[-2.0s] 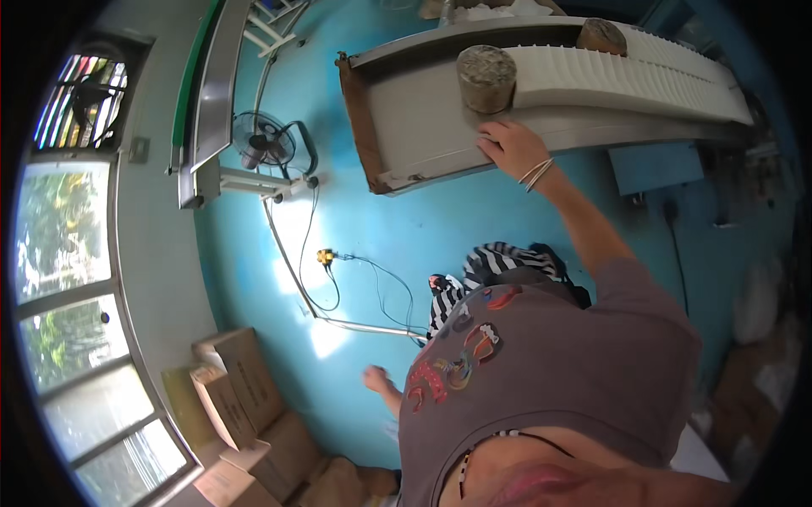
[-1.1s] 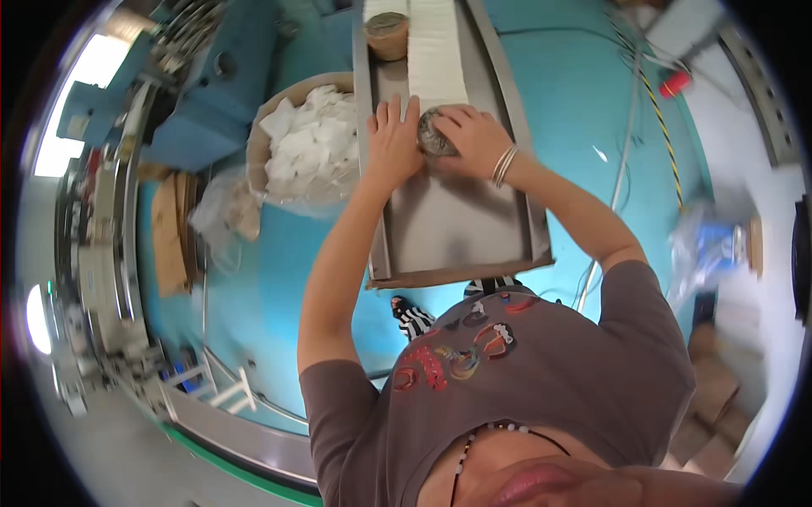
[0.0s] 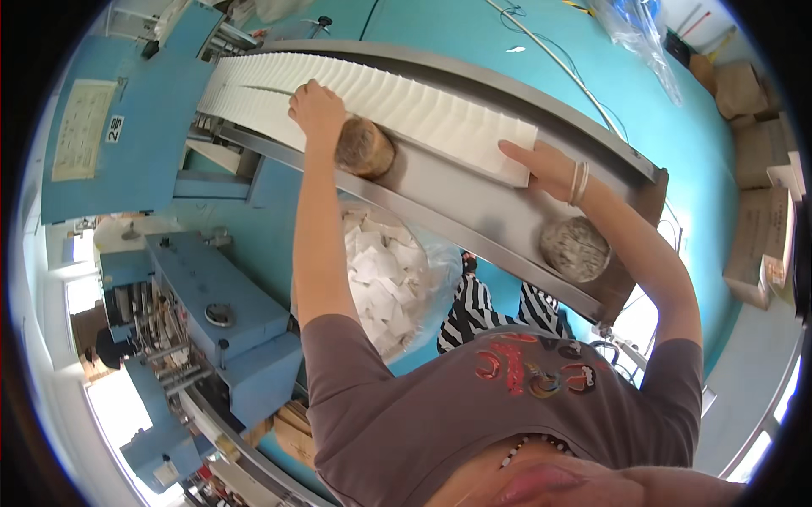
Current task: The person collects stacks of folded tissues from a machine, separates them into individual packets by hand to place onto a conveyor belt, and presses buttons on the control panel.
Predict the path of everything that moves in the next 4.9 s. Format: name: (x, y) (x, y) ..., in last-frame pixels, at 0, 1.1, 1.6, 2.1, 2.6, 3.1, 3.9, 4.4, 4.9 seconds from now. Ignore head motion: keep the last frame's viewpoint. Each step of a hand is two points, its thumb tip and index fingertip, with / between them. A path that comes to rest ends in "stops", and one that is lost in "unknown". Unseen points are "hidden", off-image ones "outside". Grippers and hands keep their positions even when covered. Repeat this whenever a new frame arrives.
long row of folded white tissues: (429, 117) (440, 112) (490, 128) (564, 117) (673, 394) (621, 421) (621, 420) (617, 434) (625, 433)
left hand: (329, 88)/(318, 84) (349, 69)/(336, 77) (427, 109)/(420, 98) (474, 79)/(474, 65) (699, 372)/(704, 358) (664, 407)/(673, 386) (585, 486)/(588, 487) (587, 489)/(590, 491) (690, 372)/(700, 365)
right hand: (507, 145)/(506, 157) (507, 131)/(509, 139) (557, 154)/(581, 158) (631, 178)/(649, 188) (649, 449)/(653, 444) (598, 470)/(588, 467) (581, 484)/(575, 480) (567, 489)/(562, 488) (645, 467)/(646, 478)

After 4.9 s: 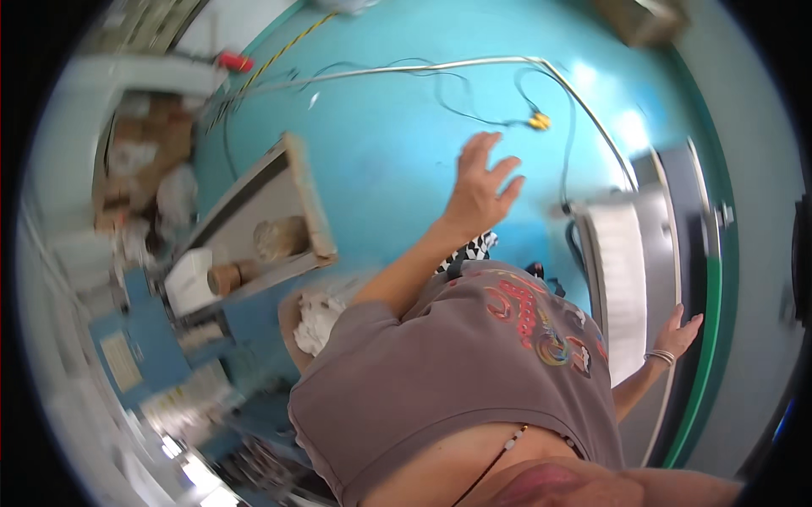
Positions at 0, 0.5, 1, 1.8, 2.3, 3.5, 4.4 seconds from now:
grey cylindrical stone weight: (280, 238) (270, 227) (220, 249) (190, 239) (155, 216) hidden hidden
left hand: (519, 181)/(516, 162) (299, 229)/(264, 226) (233, 253)/(217, 265) (222, 255)/(212, 266) (174, 200)/(172, 206) (193, 253)/(194, 261) (193, 250)/(193, 256)
right hand: (681, 306)/(701, 314) (407, 66)/(401, 49) (310, 34)/(304, 33) (224, 120)/(224, 122) (158, 145)/(158, 148) (114, 181)/(114, 183) (111, 193)/(113, 194)

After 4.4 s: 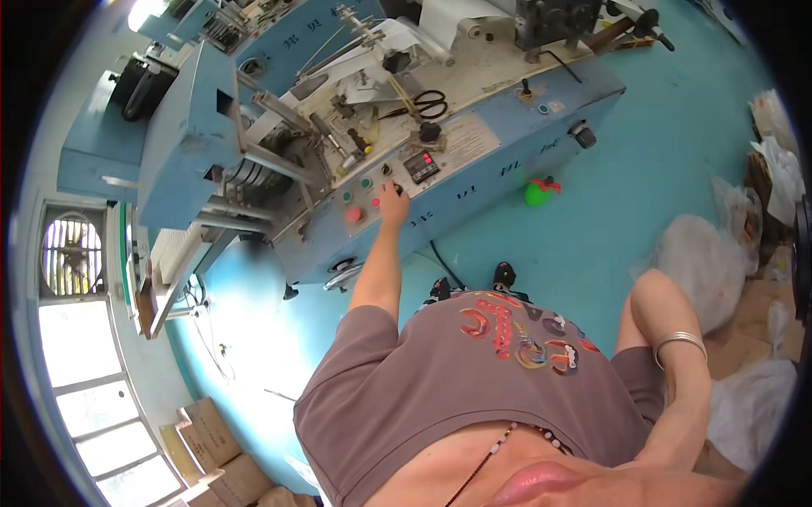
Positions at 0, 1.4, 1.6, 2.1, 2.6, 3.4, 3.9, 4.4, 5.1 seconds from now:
left hand: (402, 193)/(394, 181) (395, 187)/(388, 179) (397, 182)/(389, 178) (396, 177)/(385, 177) (399, 181)/(385, 184) (420, 281)/(414, 277) (394, 354)/(395, 356) (368, 331)/(371, 335) (329, 393)/(334, 394)
right hand: outside outside outside outside outside (400, 214)/(401, 225) (384, 221)/(384, 200) (384, 214)/(386, 211) (408, 321)/(415, 321)

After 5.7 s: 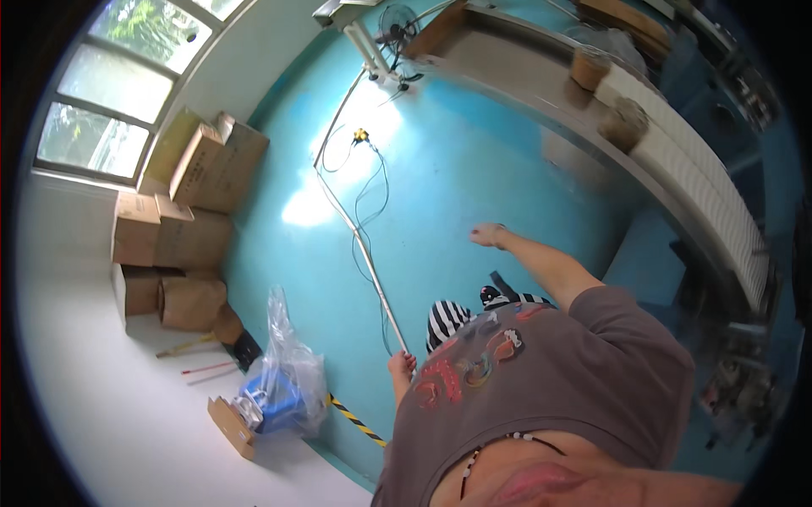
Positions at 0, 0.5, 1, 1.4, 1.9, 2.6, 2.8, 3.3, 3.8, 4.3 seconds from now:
left hand: (401, 349)/(403, 351) (352, 268)/(350, 277) (360, 86)/(362, 92) (407, 68)/(405, 73) (471, 2)/(474, 6) outside outside outside outside outside
right hand: (472, 238)/(474, 236) (447, 170)/(452, 171) (484, 212)/(476, 217) (418, 175)/(422, 180) (463, 92)/(460, 98) outside outside outside outside outside

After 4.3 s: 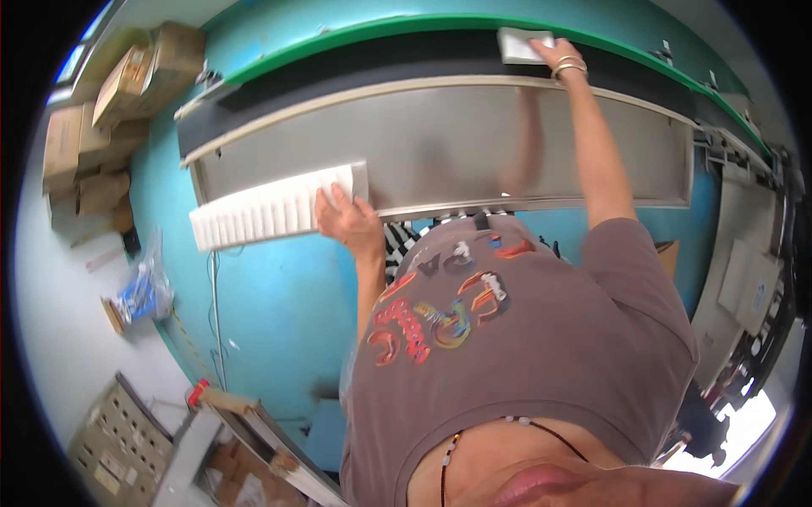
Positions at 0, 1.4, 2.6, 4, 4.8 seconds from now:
long row of folded white tissues: (279, 208) (265, 212) (255, 211) (244, 212) (238, 213)
white tissue packet: (525, 47) (700, 127) stops
white tissue packet: hidden (354, 145) (627, 78) stops
white tissue packet: hidden hidden (327, 189) (546, 55) (546, 55)
white tissue packet: hidden hidden hidden (270, 209) (348, 67)
left hand: (357, 199)/(335, 184) (351, 195)/(320, 182) (337, 205)/(335, 191) (310, 210)/(305, 196) (300, 211)/(301, 201)
right hand: (529, 41)/(555, 44) (385, 110)/(387, 102) (338, 151)/(363, 156) (329, 122)/(348, 122) (303, 152)/(326, 159)

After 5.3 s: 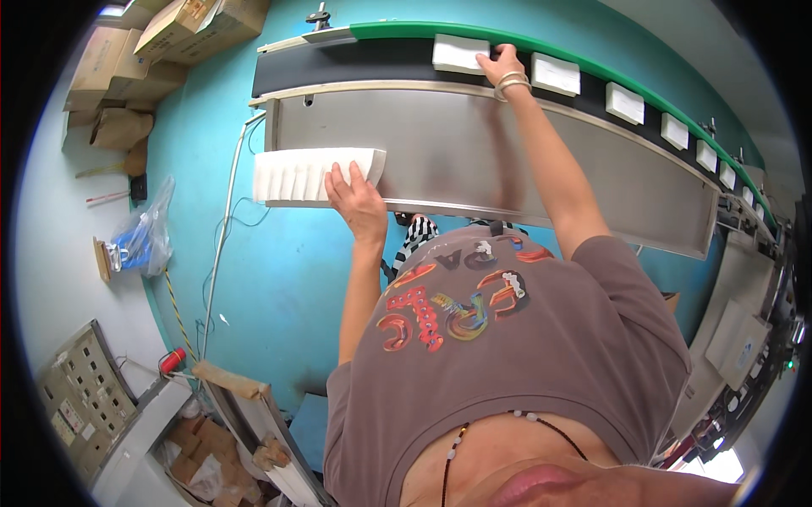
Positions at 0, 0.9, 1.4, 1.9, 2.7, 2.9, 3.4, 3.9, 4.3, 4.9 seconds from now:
long row of folded white tissues: (317, 175) (307, 167) (296, 164) (286, 160) (280, 156) (280, 155) (280, 152) (275, 148) stops
white tissue packet: (461, 55) (532, 69) stops
white tissue packet: hidden (419, 46) (439, 53) stops
white tissue packet: hidden (351, 155) (367, 98) (528, 70) stops
white tissue packet: hidden hidden hidden (339, 152) (464, 59) stops
white tissue packet: hidden hidden hidden hidden (305, 138) (310, 141) (353, 54) (389, 55) stops
white tissue packet: hidden hidden hidden hidden hidden hidden (286, 136) (319, 129) (361, 56) (367, 57)
left hand: (367, 183)/(351, 164) (352, 181)/(343, 160) (334, 167)/(312, 156) (346, 172)/(345, 160) (325, 168)/(326, 155) (334, 163)/(324, 160) (304, 161)/(298, 146) (297, 155)/(279, 145) (291, 157)/(280, 144) (291, 148)/(278, 143)
right hand: (477, 55)/(499, 51) (435, 62)/(456, 48) (383, 88)/(391, 82) (358, 129)/(377, 125) (341, 125)/(356, 129) (339, 142)/(347, 134) (376, 67)/(392, 59) (341, 126)/(343, 116) (395, 55)/(409, 44) (324, 119)/(330, 113)

